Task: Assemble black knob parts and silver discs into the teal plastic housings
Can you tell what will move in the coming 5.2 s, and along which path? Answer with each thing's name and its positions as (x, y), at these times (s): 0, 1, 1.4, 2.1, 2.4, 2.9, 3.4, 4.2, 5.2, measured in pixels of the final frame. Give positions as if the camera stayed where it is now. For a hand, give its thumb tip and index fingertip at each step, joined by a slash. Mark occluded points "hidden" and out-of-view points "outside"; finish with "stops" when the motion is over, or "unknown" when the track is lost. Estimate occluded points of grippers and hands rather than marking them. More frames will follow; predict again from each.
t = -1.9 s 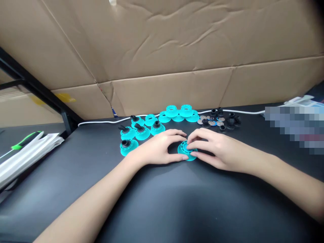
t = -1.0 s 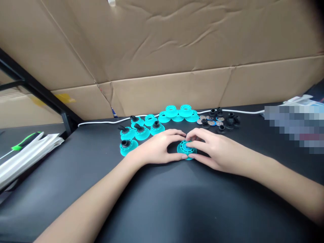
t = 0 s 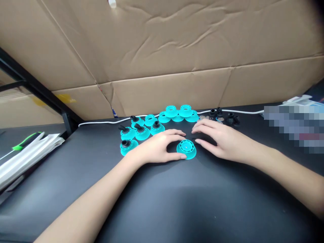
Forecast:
left hand: (186, 159)/(189, 142) (187, 159)/(189, 143) (186, 159)/(189, 143) (187, 157)/(190, 142) (187, 157)/(190, 142) (189, 158)/(184, 143) (184, 157)/(175, 153) (187, 153)/(183, 143) (187, 161)/(187, 143)
right hand: (198, 141)/(192, 136) (192, 150)/(186, 152) (190, 150)/(188, 152) (190, 152)/(184, 149) (190, 153)/(184, 150) (189, 151)/(185, 148) (188, 153)/(183, 146) (194, 149)/(185, 145) (189, 154)/(186, 144)

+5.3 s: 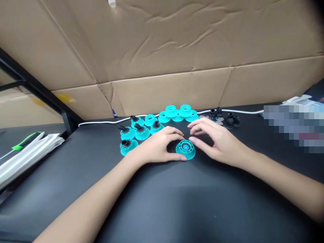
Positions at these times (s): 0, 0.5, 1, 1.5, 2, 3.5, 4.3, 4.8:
black knob part: hidden (203, 126) (190, 135) (192, 133) (188, 135) (186, 147) (188, 142) (187, 144)
right hand: (192, 140)/(190, 137) (204, 130)/(198, 125) (195, 136)/(185, 132) (196, 134)/(185, 131) (193, 140)/(183, 130) (193, 149)/(179, 145) (186, 150)/(182, 141) (186, 150)/(181, 140)

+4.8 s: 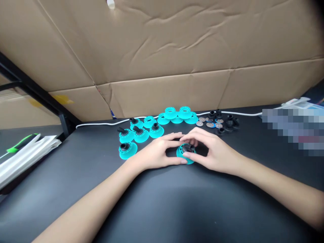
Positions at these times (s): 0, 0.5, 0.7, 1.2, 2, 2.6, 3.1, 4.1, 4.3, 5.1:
left hand: (187, 165)/(193, 144) (187, 166)/(191, 144) (186, 166)/(191, 145) (187, 166)/(191, 151) (187, 166)/(193, 146) (186, 168)/(192, 146) (186, 167)/(191, 150) (186, 168)/(192, 149) stops
right hand: (186, 154)/(181, 144) (186, 156)/(182, 148) (192, 153)/(180, 147) (189, 152)/(176, 143) (187, 152)/(191, 149) (186, 156)/(187, 153) (187, 152)/(181, 145) (189, 150)/(189, 147) (188, 153)/(194, 150) (187, 157)/(189, 157)

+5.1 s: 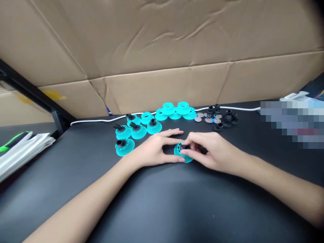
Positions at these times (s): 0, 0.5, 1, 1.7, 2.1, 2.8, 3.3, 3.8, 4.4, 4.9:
teal plastic housing: (183, 154) (185, 156) (185, 156) (185, 156) (185, 157) (185, 158) (185, 159) (187, 160) (186, 160) (183, 153)
left hand: (184, 164)/(189, 142) (185, 166)/(190, 145) (185, 166)/(189, 146) (185, 167)/(189, 146) (184, 166)/(189, 146) (185, 168)/(190, 147) (185, 168)/(189, 151) (186, 168)/(191, 153) (186, 169)/(192, 153) (185, 160)/(188, 135)
right hand: (184, 152)/(186, 152) (183, 152)/(189, 151) (182, 149)/(179, 147) (187, 154)/(187, 152) (193, 154)/(180, 152) (185, 155)/(176, 151) (181, 152)/(180, 152) (181, 149)/(187, 150) (179, 149)/(190, 150) (192, 122)/(196, 124)

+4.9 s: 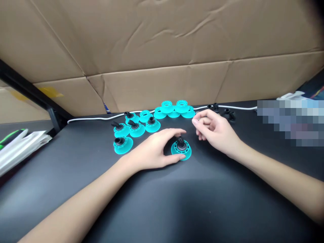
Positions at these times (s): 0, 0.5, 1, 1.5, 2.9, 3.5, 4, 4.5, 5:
teal plastic housing: (181, 151) (154, 143) (140, 135) stops
black knob part: (181, 143) (152, 138) (140, 128) stops
teal plastic housing: (145, 116) (145, 116) (145, 116) (146, 120) (181, 141) (182, 139) (174, 142) (173, 143) (177, 148)
silver and blue disc: (197, 118) (197, 118) (197, 118) (197, 118) (197, 118) hidden hidden hidden (194, 129)
left hand: (184, 158)/(187, 133) (161, 140)/(164, 142) (149, 117)/(151, 120) (143, 121)/(150, 122) (166, 142)/(174, 135) (158, 126)/(160, 125) (174, 147)/(185, 133) (177, 150)/(181, 133) (181, 157)/(184, 139)
right hand: (191, 120)/(195, 122) (187, 128)/(191, 128) (183, 138)/(185, 138) (178, 167)/(162, 165) (183, 146)/(178, 136) (187, 140)/(179, 133) (191, 135)/(185, 126) (190, 136)/(187, 124) (195, 131)/(188, 129)

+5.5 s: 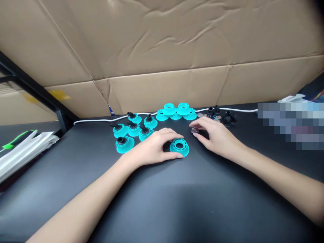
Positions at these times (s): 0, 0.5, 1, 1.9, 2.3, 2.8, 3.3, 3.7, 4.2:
silver and blue disc: (194, 131) (196, 129) (194, 136) (193, 134) (192, 134) (193, 134) (190, 135) (191, 135) (183, 138)
right hand: (195, 132)/(190, 129) (200, 126)/(193, 128) (193, 137)/(194, 137) (194, 136)/(191, 132) (193, 133)/(191, 131) (198, 131)/(193, 134) (195, 135)/(187, 137) (195, 133)/(188, 133) (192, 140)/(183, 141)

